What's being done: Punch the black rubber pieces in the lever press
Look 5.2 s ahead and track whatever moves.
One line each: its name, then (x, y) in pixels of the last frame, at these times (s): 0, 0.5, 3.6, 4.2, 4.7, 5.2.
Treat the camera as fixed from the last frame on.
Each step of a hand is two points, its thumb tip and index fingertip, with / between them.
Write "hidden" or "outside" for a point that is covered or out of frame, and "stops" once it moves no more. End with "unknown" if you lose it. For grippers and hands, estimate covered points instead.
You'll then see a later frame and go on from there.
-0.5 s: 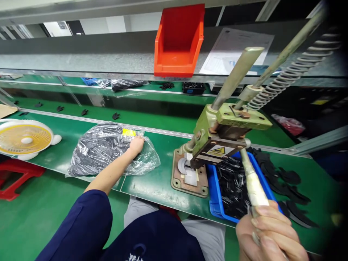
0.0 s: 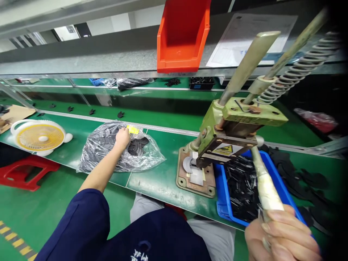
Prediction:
tape-wrapped press lever: (266, 188) hidden (269, 190) outside stops
black crescent rubber piece: (128, 131) (147, 142) (196, 162) (184, 164) (189, 178) (201, 209)
left hand: (128, 134)/(129, 134) (147, 144)/(146, 142) (192, 166)/(187, 161) (186, 165)/(181, 161) (188, 179)/(189, 180) (194, 200)/(206, 210)

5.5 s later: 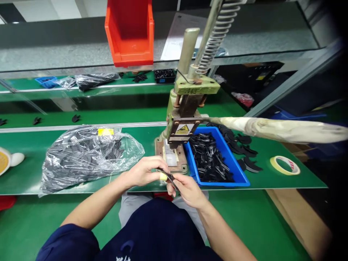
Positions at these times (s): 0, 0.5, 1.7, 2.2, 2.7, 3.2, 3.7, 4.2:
black crescent rubber piece: (169, 178) (176, 184) (110, 120) (110, 119) (109, 117) stops
thin black curved strip: hidden hidden hidden hidden (193, 158) (171, 174) (174, 178) (174, 176)
left hand: (167, 178)/(170, 175) (164, 182)/(168, 185) (113, 122)/(111, 121) unknown
right hand: (171, 180)/(165, 185) (174, 180)/(167, 176) (202, 169)/(203, 165) unknown

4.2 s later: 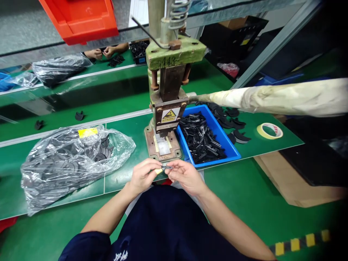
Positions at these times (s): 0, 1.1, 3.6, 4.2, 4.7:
tape-wrapped press lever: (272, 99) (272, 99) hidden (205, 134) (204, 135)
thin black curved strip: (166, 167) (156, 140) hidden hidden hidden
left hand: (160, 170)/(163, 170) (152, 142)/(154, 143) (116, 155)/(120, 150) (119, 152)/(114, 151) (120, 155)/(117, 148)
right hand: (169, 172)/(167, 166) (180, 168)/(179, 171) unknown

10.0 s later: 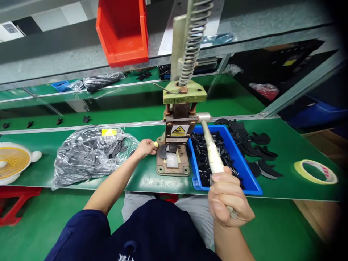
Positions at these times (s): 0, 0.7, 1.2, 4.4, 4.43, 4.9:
tape-wrapped press lever: hidden (218, 159) (216, 158) (215, 157) (215, 157) (275, 126)
left hand: (158, 145)/(154, 147) (131, 157)/(133, 154) (133, 163)/(135, 158) (164, 152)/(163, 148) stops

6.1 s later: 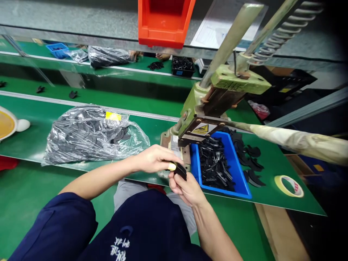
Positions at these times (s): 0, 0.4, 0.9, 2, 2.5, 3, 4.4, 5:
black crescent rubber piece: (179, 170) (176, 158) (162, 153) (104, 98) stops
left hand: (178, 170)/(183, 167) (168, 159)/(167, 158) (151, 154)/(156, 155) (109, 94)/(111, 96) (135, 102)/(134, 100) (156, 149)/(156, 149) (186, 176)/(184, 171) (177, 177)/(180, 177)
right hand: (177, 174)/(171, 177) (179, 166)/(169, 167) (171, 164)/(168, 168) unknown

